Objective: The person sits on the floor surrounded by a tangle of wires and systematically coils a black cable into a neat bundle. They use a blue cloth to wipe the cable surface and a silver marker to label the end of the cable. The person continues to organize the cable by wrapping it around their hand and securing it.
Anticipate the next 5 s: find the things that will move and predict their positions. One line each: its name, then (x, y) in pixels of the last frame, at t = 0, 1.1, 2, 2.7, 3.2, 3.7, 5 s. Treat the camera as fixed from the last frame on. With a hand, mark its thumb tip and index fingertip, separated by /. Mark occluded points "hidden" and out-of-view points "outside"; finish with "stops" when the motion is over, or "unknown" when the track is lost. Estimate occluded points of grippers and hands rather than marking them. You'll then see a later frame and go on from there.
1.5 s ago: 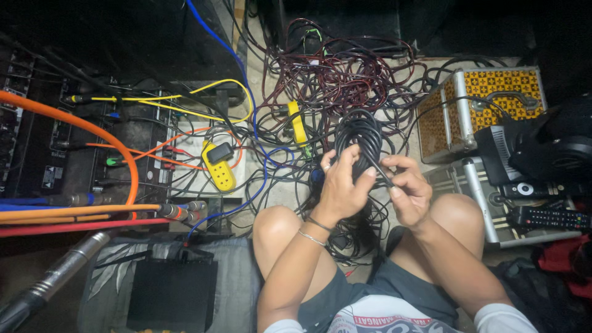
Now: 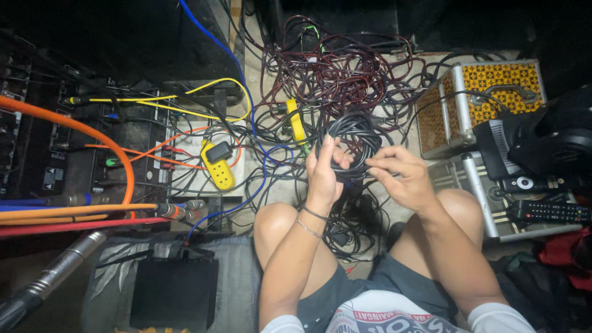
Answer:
coiled black cable: (351, 146) (360, 76) (271, 69) (342, 137) (341, 145) (334, 139) (396, 132)
left hand: (328, 139)/(337, 141) (360, 57)/(357, 71) (226, 72)/(251, 71) (307, 133)/(324, 140) (338, 144)/(334, 144) (327, 138)/(328, 142) (394, 162)/(396, 140)
right hand: (372, 171)/(371, 161) (351, 202)/(326, 214) (500, 200)/(426, 177) (361, 189)/(365, 161) (368, 172)/(368, 165) (352, 156)/(346, 145) (408, 150)/(400, 141)

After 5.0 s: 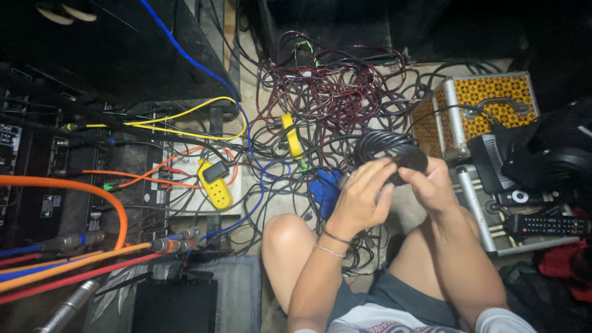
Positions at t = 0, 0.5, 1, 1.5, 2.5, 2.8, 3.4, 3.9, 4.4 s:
coiled black cable: (390, 155) (401, 157) (396, 157) (396, 155) (418, 153) (429, 148) (439, 149) (409, 156) (430, 149)
left hand: (389, 187)/(390, 166) (394, 177)/(393, 165) (394, 180)/(391, 170) (396, 182)/(394, 176) (415, 211)/(417, 200) (413, 221)/(415, 207) (397, 200)/(394, 201) (394, 182)/(383, 184) (371, 205)/(358, 208)
right hand: (403, 171)/(395, 162) (418, 167)/(405, 162) (408, 166)/(396, 161) (406, 159)/(397, 156) (433, 148)/(421, 142) (439, 147)/(433, 141) (451, 151)/(446, 143) (414, 160)/(412, 152) (436, 149)/(431, 142)

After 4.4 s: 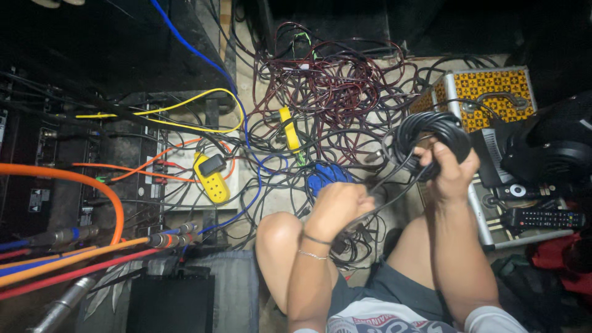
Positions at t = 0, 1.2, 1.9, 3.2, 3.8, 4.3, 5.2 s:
coiled black cable: (431, 144) (427, 153) (403, 159) (393, 165) (407, 159) (446, 141) (415, 150)
left hand: (371, 201)/(358, 204) (350, 177)/(350, 159) (382, 183)/(378, 170) (372, 173)/(372, 182) (383, 180)/(380, 178) (287, 160)/(298, 162) (369, 169)/(369, 163)
right hand: (437, 144)/(432, 138) (434, 159)/(432, 147) (409, 168)/(407, 158) (399, 173)/(401, 165) (416, 163)/(414, 157) (451, 147)/(453, 141) (421, 155)/(424, 149)

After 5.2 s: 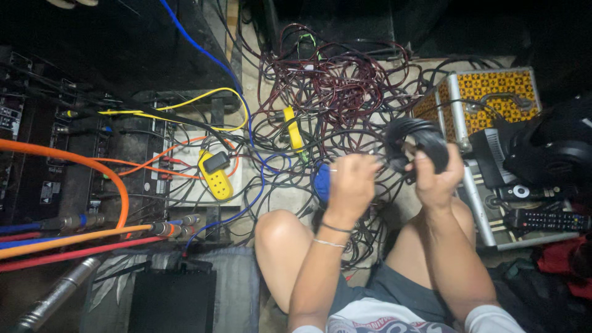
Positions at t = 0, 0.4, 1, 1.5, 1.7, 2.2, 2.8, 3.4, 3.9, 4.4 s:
coiled black cable: (415, 147) (433, 145) (406, 150) (417, 147) (401, 152) (424, 146) (396, 153) (433, 142) (399, 153) (432, 143)
left hand: (369, 165)/(369, 160) (292, 154)/(286, 144) (375, 166)/(375, 160) (342, 163)/(339, 155) (377, 168)/(371, 150) (314, 165)/(313, 165) (382, 173)/(380, 156) (286, 160)/(286, 154) (384, 173)/(380, 157) (320, 154)/(320, 151)
right hand: (422, 153)/(424, 146) (440, 147)/(442, 140) (414, 154)/(415, 148) (423, 148)/(424, 143) (405, 157)/(408, 153) (431, 148)/(427, 142) (398, 161)/(404, 153) (441, 145)/(441, 139) (404, 160)/(408, 156) (438, 147)/(437, 141)

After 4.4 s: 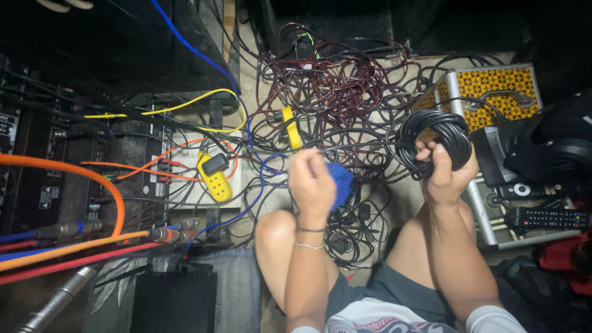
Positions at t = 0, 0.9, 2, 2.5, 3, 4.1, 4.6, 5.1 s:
coiled black cable: (433, 142) (427, 145) (417, 148) (421, 147) (396, 154) (397, 156) (428, 146) (437, 144)
left hand: (320, 154)/(320, 151) (308, 162)/(303, 159) (345, 170)/(342, 175) (259, 159)/(268, 171) (367, 171)/(369, 166) (386, 177)/(381, 159) (309, 166)/(315, 166) (244, 164)/(245, 157)
right hand: (438, 146)/(437, 140) (432, 146)/(432, 142) (427, 149)/(426, 137) (430, 150)/(429, 140) (402, 161)/(407, 158) (402, 165)/(408, 161) (434, 152)/(430, 141) (444, 148)/(442, 134)

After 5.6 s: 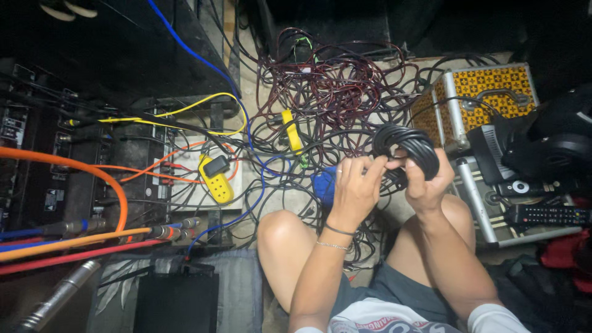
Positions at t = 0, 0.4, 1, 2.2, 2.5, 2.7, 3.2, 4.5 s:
coiled black cable: (405, 154) (447, 137) (409, 150) (434, 142) (439, 142) (426, 147) (427, 144) (379, 158)
left hand: (381, 170)/(383, 159) (293, 156)/(298, 154) (374, 173)/(372, 168) (331, 155)/(326, 156) (311, 164)/(302, 166) (328, 169)/(316, 169) (391, 185)/(385, 180) (368, 167)/(368, 154)
right hand: (411, 159)/(411, 151) (454, 144)/(455, 132) (415, 158)/(417, 147) (445, 149)/(441, 137) (455, 148)/(446, 136) (446, 151)/(437, 136) (438, 149)/(435, 142) (387, 160)/(387, 156)

